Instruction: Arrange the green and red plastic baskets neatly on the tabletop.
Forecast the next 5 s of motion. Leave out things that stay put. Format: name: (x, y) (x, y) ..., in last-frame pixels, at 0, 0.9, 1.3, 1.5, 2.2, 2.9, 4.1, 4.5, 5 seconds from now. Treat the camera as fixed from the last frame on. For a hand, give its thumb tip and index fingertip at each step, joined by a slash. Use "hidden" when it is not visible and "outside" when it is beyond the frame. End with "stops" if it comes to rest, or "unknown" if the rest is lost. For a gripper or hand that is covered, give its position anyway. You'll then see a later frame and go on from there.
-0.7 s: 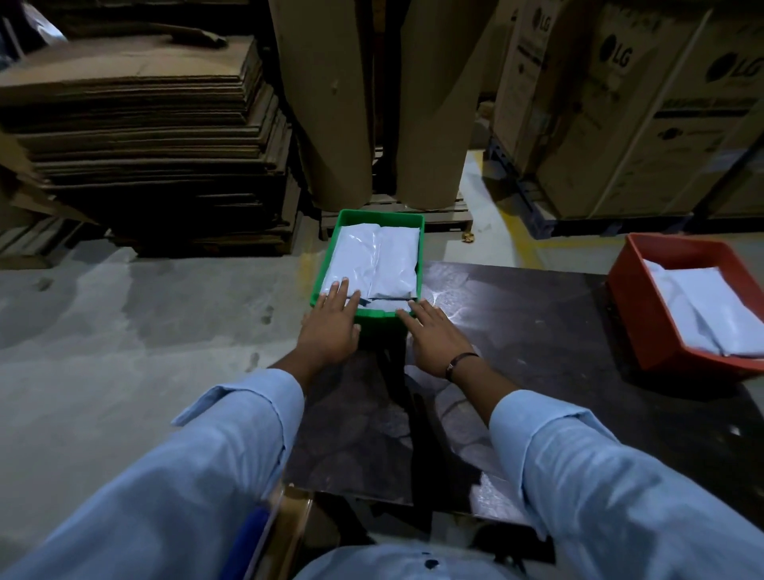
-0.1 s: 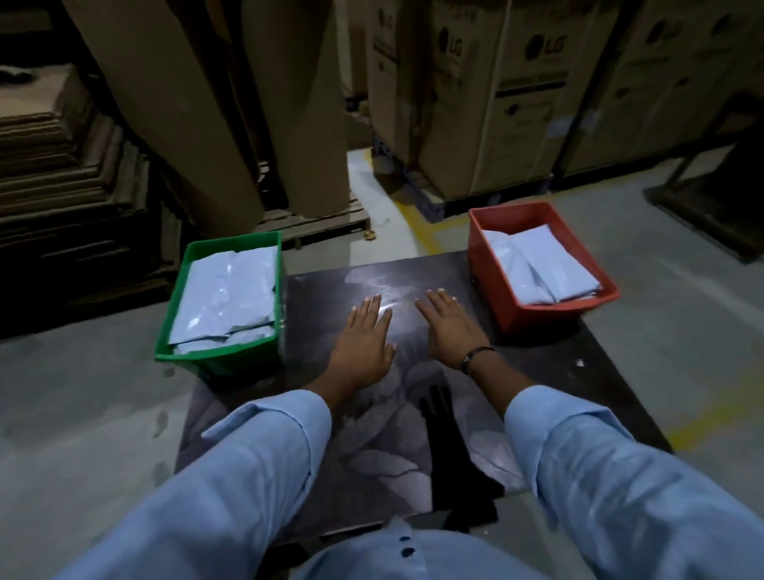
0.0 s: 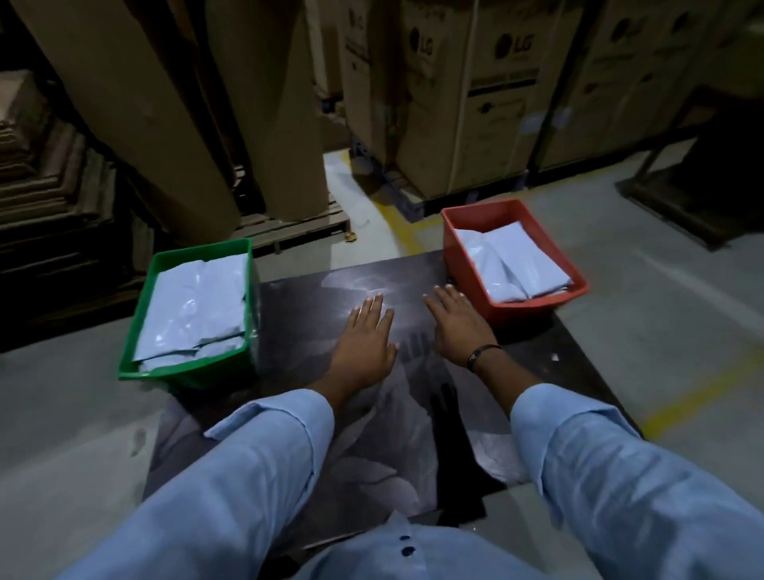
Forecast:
red plastic basket: (511, 261) (504, 260) (449, 266) (407, 272) (314, 291) (306, 289) (293, 283) (290, 284) (288, 286)
left hand: (398, 341)/(389, 305) (498, 329)/(498, 295) (439, 338)/(439, 300) (392, 351)/(393, 313) (285, 383)/(279, 341) (231, 394)/(200, 347) (227, 391)/(197, 338) (225, 388)/(198, 339) (221, 390)/(197, 341)
right hand: (438, 328)/(428, 292) (533, 307)/(539, 290) (472, 315)/(478, 294) (426, 324)/(433, 302) (321, 352)/(325, 322) (306, 360)/(273, 329) (291, 348)/(263, 324) stops

